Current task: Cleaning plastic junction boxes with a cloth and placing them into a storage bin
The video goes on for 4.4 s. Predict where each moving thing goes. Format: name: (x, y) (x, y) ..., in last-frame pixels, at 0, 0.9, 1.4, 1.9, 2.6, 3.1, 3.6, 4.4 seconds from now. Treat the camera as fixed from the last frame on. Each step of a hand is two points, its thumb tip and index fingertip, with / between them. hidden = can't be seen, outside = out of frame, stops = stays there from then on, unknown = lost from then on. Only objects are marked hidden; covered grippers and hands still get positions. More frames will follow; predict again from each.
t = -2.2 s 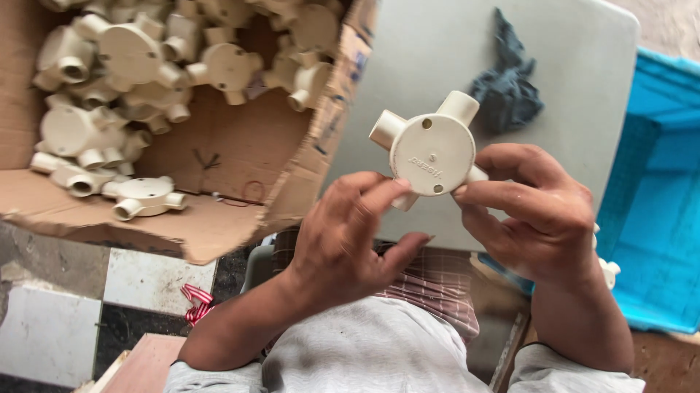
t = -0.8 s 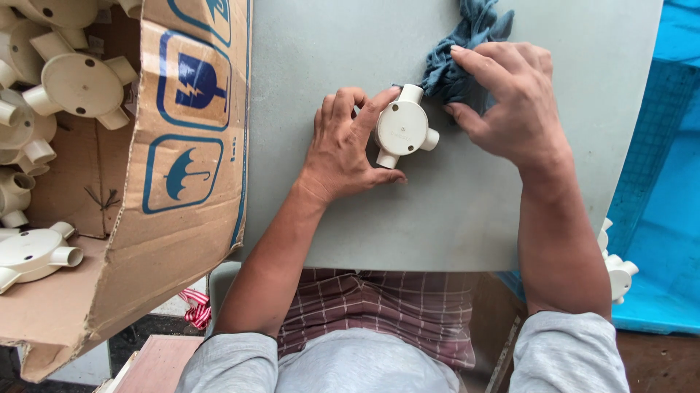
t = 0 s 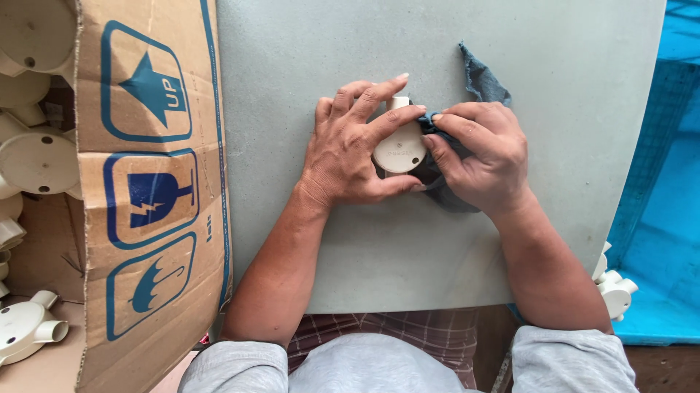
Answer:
white four-way plastic junction box: (398, 144) (399, 136) (401, 130) stops
blue-grey cloth: (459, 147) (470, 126) (466, 124) (467, 128) (468, 133) (477, 128) (473, 129) (463, 144)
left hand: (422, 184)/(422, 112) (415, 182)/(411, 100) (418, 173)/(407, 97) (413, 155)/(415, 92) (412, 164)/(411, 95) (413, 166)/(411, 98) stops
right hand: (429, 133)/(437, 125) (424, 164)/(412, 148) (415, 165)/(406, 156) (426, 154)/(417, 146) (433, 144)/(428, 135) (416, 168)/(412, 152) (422, 157)/(418, 151) (425, 148)/(421, 145)

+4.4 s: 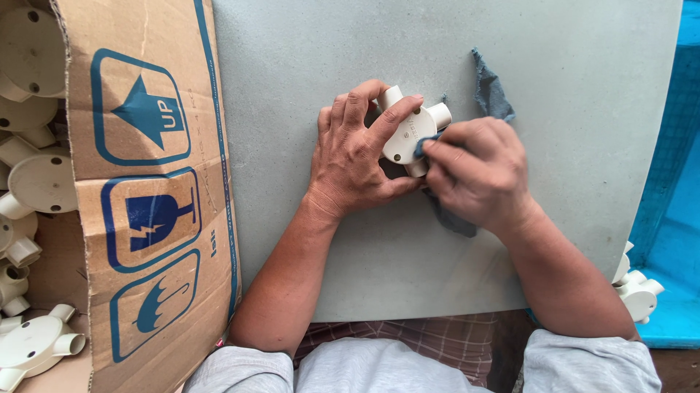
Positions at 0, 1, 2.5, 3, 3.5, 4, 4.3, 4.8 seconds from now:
blue-grey cloth: (468, 147) (474, 134) (448, 152) (466, 141) (447, 162) (452, 148) (450, 162) (439, 152)
left hand: (422, 175)/(415, 100) (424, 173)/(410, 104) (436, 182)/(411, 98) (420, 167)/(410, 90) (413, 181)/(414, 93) (426, 174)/(409, 100) stops
right hand: (430, 153)/(425, 149) (432, 160)/(423, 163) (443, 141)/(443, 137) (439, 175)/(426, 173) (455, 134)/(452, 115) (432, 156)/(445, 112) (427, 180)/(430, 160) (419, 165)/(424, 133)

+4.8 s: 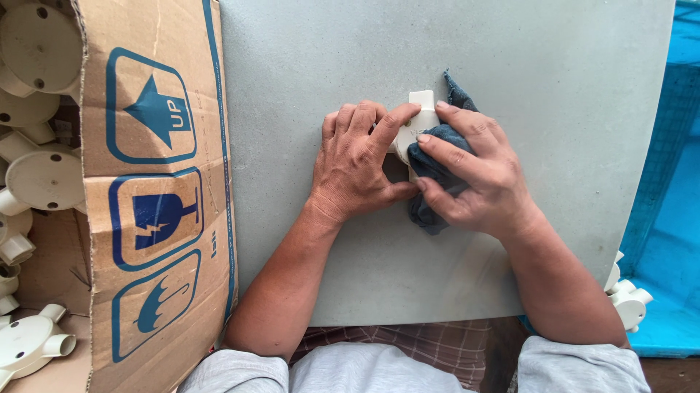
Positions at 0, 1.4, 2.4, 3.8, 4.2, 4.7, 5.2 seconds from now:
left hand: (426, 185)/(414, 109) (426, 175)/(428, 111) (404, 175)/(423, 102) (433, 172)/(428, 110) stops
right hand: (420, 171)/(426, 139) (427, 163)/(441, 137) (440, 141)/(445, 127) (437, 145)/(440, 144) (433, 153)/(437, 150) (442, 152)/(443, 148) (442, 142)/(448, 143)

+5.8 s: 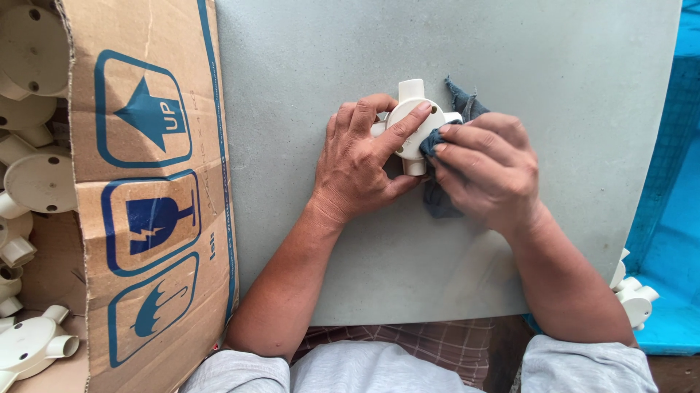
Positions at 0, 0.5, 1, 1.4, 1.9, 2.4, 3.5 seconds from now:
left hand: (429, 168)/(425, 106) (424, 168)/(426, 106) (424, 169)/(424, 105) (436, 175)/(421, 104) (436, 175)/(421, 106) (428, 184)/(417, 122) (429, 179)/(423, 118)

